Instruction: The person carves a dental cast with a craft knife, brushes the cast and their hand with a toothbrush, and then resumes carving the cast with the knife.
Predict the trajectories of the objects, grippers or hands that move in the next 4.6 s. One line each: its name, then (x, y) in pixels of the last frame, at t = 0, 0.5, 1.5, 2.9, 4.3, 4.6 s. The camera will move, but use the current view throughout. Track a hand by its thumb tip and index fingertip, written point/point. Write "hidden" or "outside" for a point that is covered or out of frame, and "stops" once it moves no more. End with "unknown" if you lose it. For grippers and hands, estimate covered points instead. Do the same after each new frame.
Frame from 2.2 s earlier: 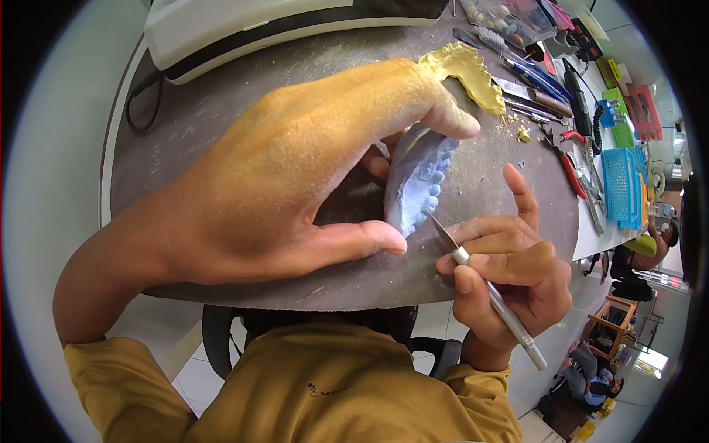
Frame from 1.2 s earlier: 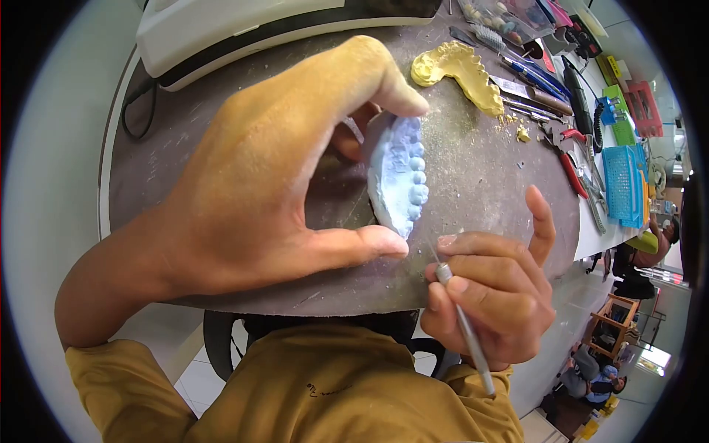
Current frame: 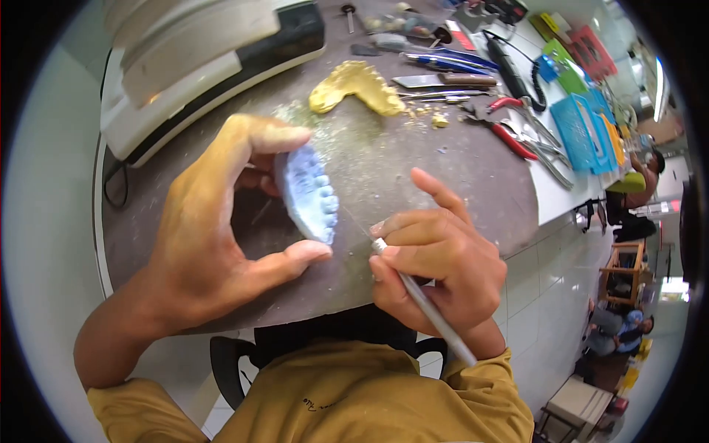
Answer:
blue dental cast: (308, 194) (299, 186) (289, 167) (294, 163) (288, 166) (281, 171)
metal craft knife: (410, 286) (458, 132) (429, 142) stops
blue and clear toothbrush: (427, 52) (427, 52) (460, 29) (450, 177) (415, 198) (329, 180)
left hand: (321, 259)/(308, 137) (307, 208)/(303, 140) (294, 190)/(281, 121) (292, 187)/(274, 147) (291, 182)/(271, 142) (295, 189)/(275, 145)
right hand: (376, 241)/(394, 250) (479, 169)/(486, 132) (496, 53)/(494, 40) (483, 222)/(476, 202) (478, 243)/(486, 234) (409, 222)/(419, 214)

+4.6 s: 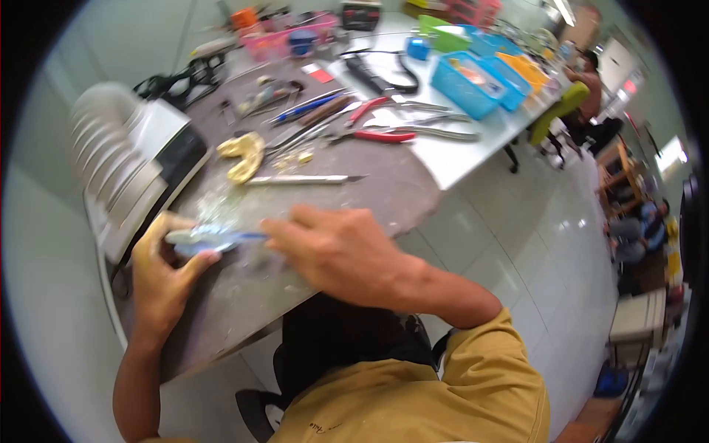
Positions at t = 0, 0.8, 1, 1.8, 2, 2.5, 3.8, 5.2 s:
blue dental cast: (205, 243) (211, 235) (214, 237) (200, 244) (198, 238) (213, 254) (208, 260) (210, 248)
blue and clear toothbrush: (238, 237) (280, 226) (301, 186) (254, 234) (300, 190) (268, 215) (240, 234) (214, 437)
left hand: (217, 250)/(196, 228) (214, 252)/(194, 236) (214, 252)/(194, 233) (183, 231)/(200, 204) (182, 228)/(201, 206) (194, 241)/(210, 216) (192, 241)/(209, 190) outside/(136, 405)
right hand: (282, 243)/(291, 234) (320, 227)/(303, 208) (335, 203)/(321, 181) (298, 233)/(259, 213) (335, 202)/(302, 174) (315, 202)/(275, 179) (292, 236)/(252, 218) (229, 417)/(202, 429)

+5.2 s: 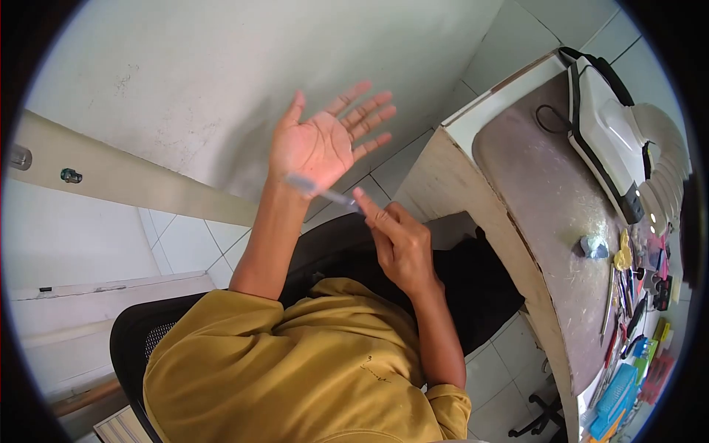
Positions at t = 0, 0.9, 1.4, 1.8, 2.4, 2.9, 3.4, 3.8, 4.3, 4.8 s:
blue dental cast: (594, 247) (594, 247) (594, 247) (594, 247) (594, 247) (594, 247) (601, 254) (622, 260) (619, 248) (609, 241)
metal craft knife: (607, 305) (607, 305) (607, 305) (607, 305) (607, 305) (607, 305) (607, 305) (607, 305) (607, 300) (658, 311)
blue and clear toothbrush: (338, 198) (339, 180) (366, 171) (345, 187) (399, 235) (532, 362) (631, 335) (636, 306) (643, 283) (643, 283)
left hand: (297, 84)/(366, 80) (284, 107)/(357, 125) (275, 103)/(361, 128) (342, 136)/(366, 116) (272, 96)/(283, 84) (585, 233)/(618, 228) (593, 263)/(610, 254) (635, 260)/(632, 258) (635, 240)/(631, 245) (631, 236)/(625, 245)
right hand: (374, 222)/(359, 186) (363, 220)/(356, 183) (386, 205)/(389, 169) (357, 218)/(344, 204) (406, 250)/(407, 237) (520, 368)/(524, 357) (608, 356)/(622, 339) (627, 329)/(636, 316) (608, 326)/(620, 310) (655, 292)/(666, 303)

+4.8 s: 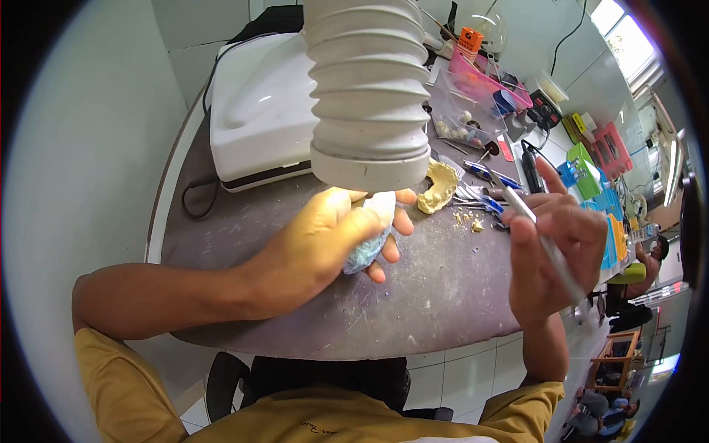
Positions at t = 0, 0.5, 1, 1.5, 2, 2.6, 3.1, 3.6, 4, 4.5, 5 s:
blue dental cast: (370, 234) (370, 229) (379, 223) (379, 224) (381, 225) (382, 220) (389, 239) (389, 241) (393, 240) (393, 235) (396, 229)
metal craft knife: (538, 238) (463, 284) (452, 278) (444, 279) (445, 281) (460, 263) (477, 251) (452, 265) (450, 268) (466, 257) (460, 275)
left hand: (386, 207)/(409, 198) (403, 226)/(408, 226) (409, 223)/(412, 229) (408, 227)/(408, 230) (406, 231)/(406, 235) (403, 226)/(415, 216) (398, 220)/(403, 189) (394, 213)/(406, 188) (398, 218)/(408, 188) (400, 218)/(404, 181) (399, 222)/(407, 181)
right hand: (507, 220)/(546, 212) (426, 266)/(446, 245) (427, 254)/(441, 243) (417, 252)/(434, 245) (420, 256)/(431, 247) (424, 230)/(441, 220) (450, 228)/(459, 208) (427, 237)/(437, 229) (427, 234)/(439, 234) (437, 237)/(448, 225) (429, 250)/(443, 235)

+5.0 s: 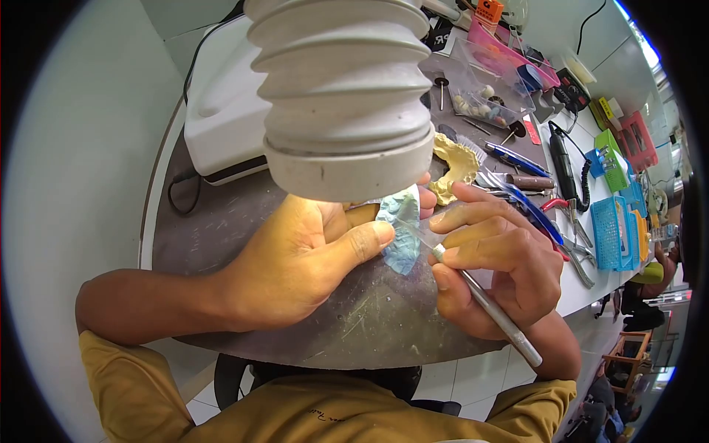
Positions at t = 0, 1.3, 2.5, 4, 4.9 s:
blue dental cast: (400, 229) (402, 234) (413, 235) (410, 221) (422, 277)
metal craft knife: (474, 290) (472, 287) (517, 226) (502, 412) (482, 362)
left hand: (400, 225)/(416, 169) (403, 233)/(420, 191) (395, 201)/(418, 188) (406, 209)/(427, 177) (427, 276)/(439, 224)
right hand: (439, 257)/(456, 241) (434, 257)/(451, 248) (462, 235)/(473, 183) outside (455, 331)/(491, 335)

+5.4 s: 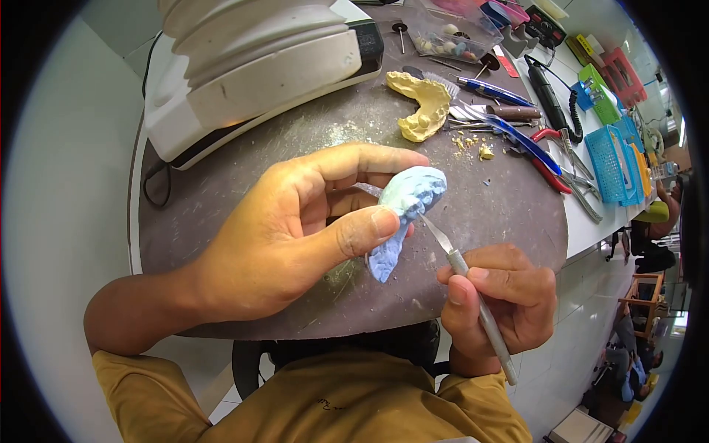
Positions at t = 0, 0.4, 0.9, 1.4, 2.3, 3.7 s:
blue dental cast: (404, 216) (402, 214) (399, 212) (403, 213) (386, 197) (392, 196)
metal craft knife: (474, 295) (477, 292) (481, 296) (473, 296) (495, 285) (459, 288)
left hand: (405, 218)/(416, 163) (404, 219)/(414, 166) (402, 209)/(407, 163) (405, 222)/(408, 162) (381, 183)/(394, 130) (388, 211)/(377, 165)
right hand: (430, 269)/(475, 271) (430, 268)/(475, 270) (436, 268)/(484, 269) (424, 269)/(468, 269) (470, 255)/(491, 232) (425, 252)/(451, 253)

